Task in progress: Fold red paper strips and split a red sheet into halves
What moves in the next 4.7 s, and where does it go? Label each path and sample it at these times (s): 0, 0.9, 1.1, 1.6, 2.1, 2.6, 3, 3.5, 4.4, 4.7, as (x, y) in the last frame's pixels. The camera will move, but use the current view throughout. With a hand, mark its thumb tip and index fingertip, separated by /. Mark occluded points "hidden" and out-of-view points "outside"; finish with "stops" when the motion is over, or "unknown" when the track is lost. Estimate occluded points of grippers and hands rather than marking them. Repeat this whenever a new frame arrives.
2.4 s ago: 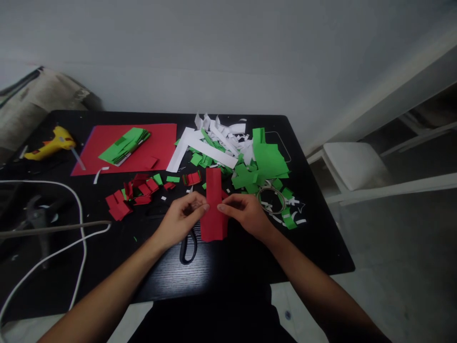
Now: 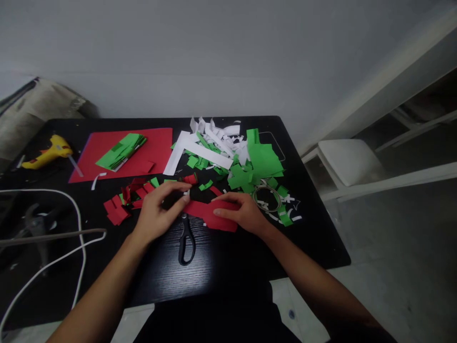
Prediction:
folded red paper strip: (211, 212) (209, 219) (208, 220) (208, 220) (209, 219) (209, 218) (208, 220) (207, 217) (205, 205) (214, 208)
left hand: (190, 197)/(191, 187) (206, 216)/(206, 215) (202, 215)/(205, 217) (200, 219)/(200, 215) (206, 217)/(209, 220) (208, 218)/(210, 220) (206, 217)/(207, 222) (202, 212)/(203, 219) (201, 200)/(201, 206) (212, 207)/(207, 210)
right hand: (213, 213)/(211, 203) (214, 213)/(213, 209) (219, 211)/(214, 209) (212, 219)/(216, 210) (212, 216)/(214, 210) (211, 216)/(213, 211) (210, 215)/(214, 210) (218, 202)/(224, 197) (210, 215)/(212, 197) (211, 210)/(212, 204)

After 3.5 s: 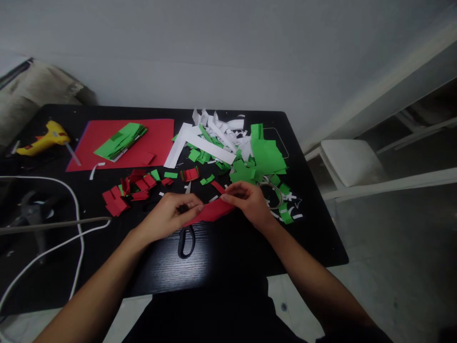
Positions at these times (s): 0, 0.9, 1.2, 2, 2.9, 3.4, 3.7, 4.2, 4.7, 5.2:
folded red paper strip: (208, 212) (206, 200) (215, 203) (213, 205) (215, 212) (215, 215) (213, 213) (211, 214) (213, 224) (213, 212)
left hand: (203, 206)/(203, 213) (203, 194)/(202, 201) (214, 201)/(208, 204) (207, 198)/(204, 190) (202, 196)/(200, 200) (202, 201)/(207, 197) (205, 205)/(206, 199) (208, 199)/(202, 210) (209, 199)/(204, 192) (212, 204)/(208, 203)
right hand: (220, 197)/(225, 192) (211, 210)/(214, 191) (212, 205)/(213, 199) (213, 208)/(216, 202) (216, 208)/(215, 204) (212, 213)/(214, 203) (211, 210)/(213, 204) (209, 215)/(211, 210) (208, 220)/(211, 215) (212, 207)/(217, 202)

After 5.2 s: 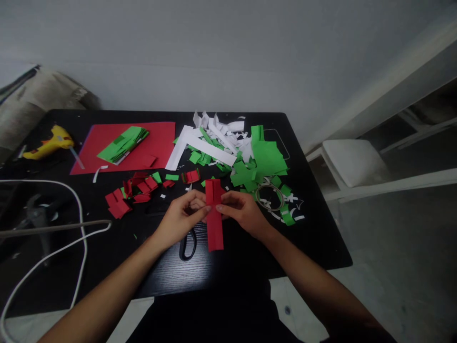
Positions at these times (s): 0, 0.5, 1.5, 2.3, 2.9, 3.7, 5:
folded red paper strip: (214, 214) (214, 219) (212, 216) (212, 215) (212, 215) (212, 197) (217, 226)
left hand: (213, 206)/(210, 205) (207, 205)/(212, 210) (210, 206)/(211, 205) (212, 207)/(212, 204) (211, 207)/(210, 205) (206, 207)/(210, 204) (209, 229)/(208, 224)
right hand: (214, 209)/(218, 204) (220, 205)/(218, 204) (214, 205)/(214, 202) (214, 207)/(215, 203) (213, 208)/(216, 202) (215, 209)/(223, 201) (220, 232)/(228, 224)

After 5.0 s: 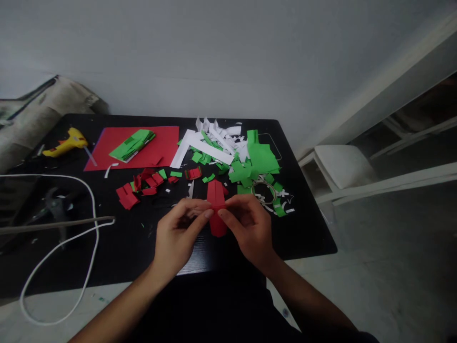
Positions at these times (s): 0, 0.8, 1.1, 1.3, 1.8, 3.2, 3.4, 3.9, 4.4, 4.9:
folded red paper strip: (217, 208) (217, 207) (215, 207) (215, 208) (215, 198) (212, 219) (211, 219) (209, 220) (208, 221) (205, 224)
left hand: (211, 211)/(210, 206) (213, 214)/(204, 201) (212, 214)/(212, 214) (211, 215)/(211, 216) (212, 214)/(212, 215) (208, 216)/(215, 212) (210, 216)/(215, 212) (214, 219)/(215, 209) (218, 226)/(215, 209) (203, 224)/(208, 206)
right hand: (220, 212)/(226, 205) (219, 213)/(224, 206) (218, 214)/(223, 208) (218, 213)/(224, 209) (217, 216)/(222, 209) (216, 218)/(215, 212) (216, 216)/(217, 212) (219, 214)/(218, 204) stops

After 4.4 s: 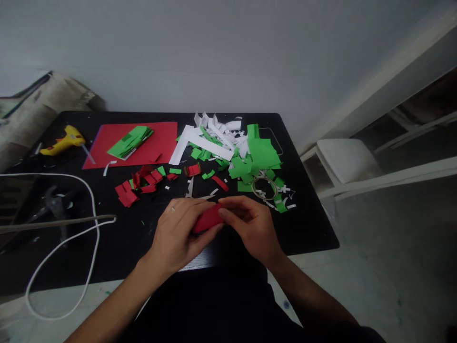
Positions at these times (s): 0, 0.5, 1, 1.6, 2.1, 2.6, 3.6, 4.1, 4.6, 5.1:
folded red paper strip: (208, 218) (205, 221) (202, 224) (212, 223) (220, 222) (218, 213) (215, 229) (214, 229) (215, 231) (217, 226)
left hand: (218, 223)/(214, 206) (203, 221)/(207, 203) (188, 213)/(206, 209) (203, 220)/(205, 209) (211, 221)/(213, 207) (210, 218)/(208, 201) (211, 214)/(210, 213) (211, 215)/(210, 211) (210, 220)/(208, 210) (206, 217)/(208, 223)
right hand: (218, 212)/(218, 202) (224, 205)/(220, 200) (215, 230)/(215, 200) (220, 215)/(217, 204) (218, 209)/(222, 203) (218, 207)/(219, 204) (213, 219)/(224, 206) (212, 219)/(219, 207) (211, 219)/(210, 221) (213, 214)/(211, 217)

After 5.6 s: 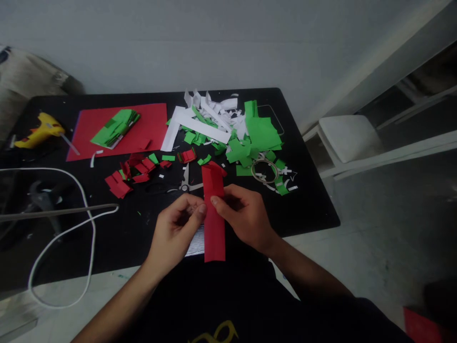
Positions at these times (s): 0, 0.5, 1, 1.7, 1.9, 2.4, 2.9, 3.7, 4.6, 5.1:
folded red paper strip: (214, 212) (212, 210) (213, 209) (213, 208) (212, 209) (213, 207) (206, 200) (200, 205) (206, 209) (205, 210)
left hand: (207, 205)/(206, 212) (204, 204)/(204, 210) (204, 204)/(204, 208) (202, 205)/(207, 206) (205, 203)/(205, 208) (203, 205)/(206, 205) (201, 200)/(200, 208) (208, 199)/(207, 200) (211, 202)/(210, 211) (208, 204)/(208, 211)
right hand: (211, 199)/(210, 203) (211, 200)/(209, 204) (213, 199)/(212, 204) (214, 196)/(213, 201) (212, 198)/(211, 202) (211, 198)/(210, 202) (207, 206)/(210, 196) (210, 207)/(211, 202) (217, 210)/(211, 204) (214, 203)/(209, 206)

